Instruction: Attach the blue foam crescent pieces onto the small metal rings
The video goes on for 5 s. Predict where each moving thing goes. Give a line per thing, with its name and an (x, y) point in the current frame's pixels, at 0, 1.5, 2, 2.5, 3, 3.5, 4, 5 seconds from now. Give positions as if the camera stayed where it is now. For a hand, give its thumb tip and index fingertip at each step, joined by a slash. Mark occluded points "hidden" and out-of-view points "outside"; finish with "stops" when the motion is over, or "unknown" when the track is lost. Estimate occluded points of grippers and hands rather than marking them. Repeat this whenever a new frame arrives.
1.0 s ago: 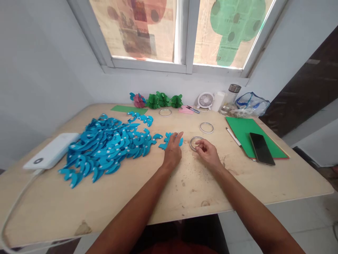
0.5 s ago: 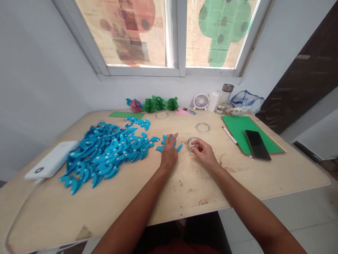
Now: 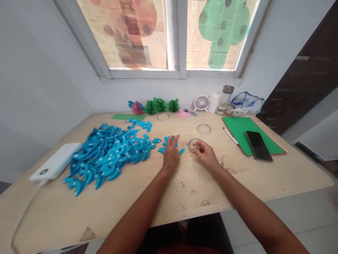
left hand: (175, 150)/(179, 136) (168, 148)/(164, 133) (168, 150)/(164, 134) (168, 149)/(164, 135) (170, 146)/(167, 134) (180, 147)/(174, 135) (183, 151)/(179, 136) (181, 150)/(177, 135)
right hand: (194, 150)/(192, 146) (187, 150)/(177, 139) (187, 149)/(177, 139) (190, 152)/(182, 138) (185, 146)/(187, 132) (187, 146)/(189, 130) (189, 144)/(190, 130) (187, 144)/(188, 132)

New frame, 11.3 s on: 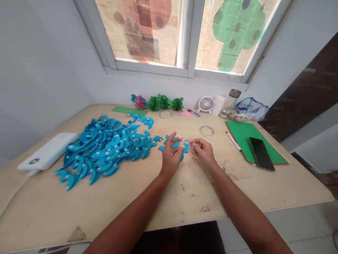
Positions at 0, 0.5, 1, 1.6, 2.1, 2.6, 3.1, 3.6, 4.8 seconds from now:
linked pair of blue foam crescents: (182, 149) (180, 149) (178, 148) (182, 150) (187, 144) (186, 142) (187, 143) (185, 144) (183, 144)
right hand: (192, 144)/(191, 145) (188, 149)/(186, 149) (186, 149)/(188, 151) (184, 151)/(181, 153) (189, 146)/(187, 147) (188, 147)/(187, 149) (188, 150)/(186, 152) stops

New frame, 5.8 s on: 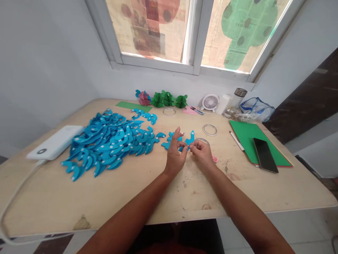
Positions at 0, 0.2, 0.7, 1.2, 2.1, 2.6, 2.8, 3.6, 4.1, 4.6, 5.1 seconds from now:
linked pair of blue foam crescents: (190, 141) (192, 140) (192, 141) (197, 145) (197, 147) (193, 141) (188, 138) stops
left hand: (186, 146)/(183, 131) (185, 146)/(179, 129) (185, 144)/(176, 130) (190, 147)/(181, 130) (191, 149)/(186, 132) (186, 145)/(178, 130) stops
right hand: (189, 146)/(190, 148) (191, 144)/(193, 147) (196, 141)/(196, 145) (194, 145)/(194, 141) (193, 145)/(195, 145) (195, 143)/(196, 144) (196, 141)/(197, 143) (191, 146)/(191, 148) stops

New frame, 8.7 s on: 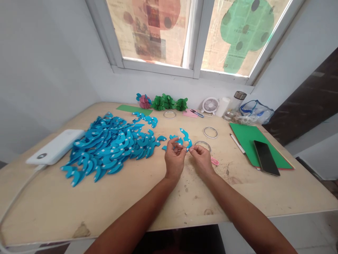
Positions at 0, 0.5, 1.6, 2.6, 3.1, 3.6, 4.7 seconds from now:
linked pair of blue foam crescents: (187, 139) (189, 140) (185, 143) (190, 149) (187, 153) (184, 155) (188, 152)
left hand: (187, 149)/(179, 139) (187, 148)/(179, 139) (185, 147)/(173, 135) (191, 153)/(184, 135) (188, 148)/(178, 135) (187, 149)/(179, 134) (189, 153)/(192, 138)
right hand: (190, 150)/(189, 151) (192, 148)/(191, 148) (186, 153)/(191, 158) (192, 148)/(191, 149) (191, 150)/(189, 151) (193, 149)/(191, 152) (195, 147)/(194, 149)

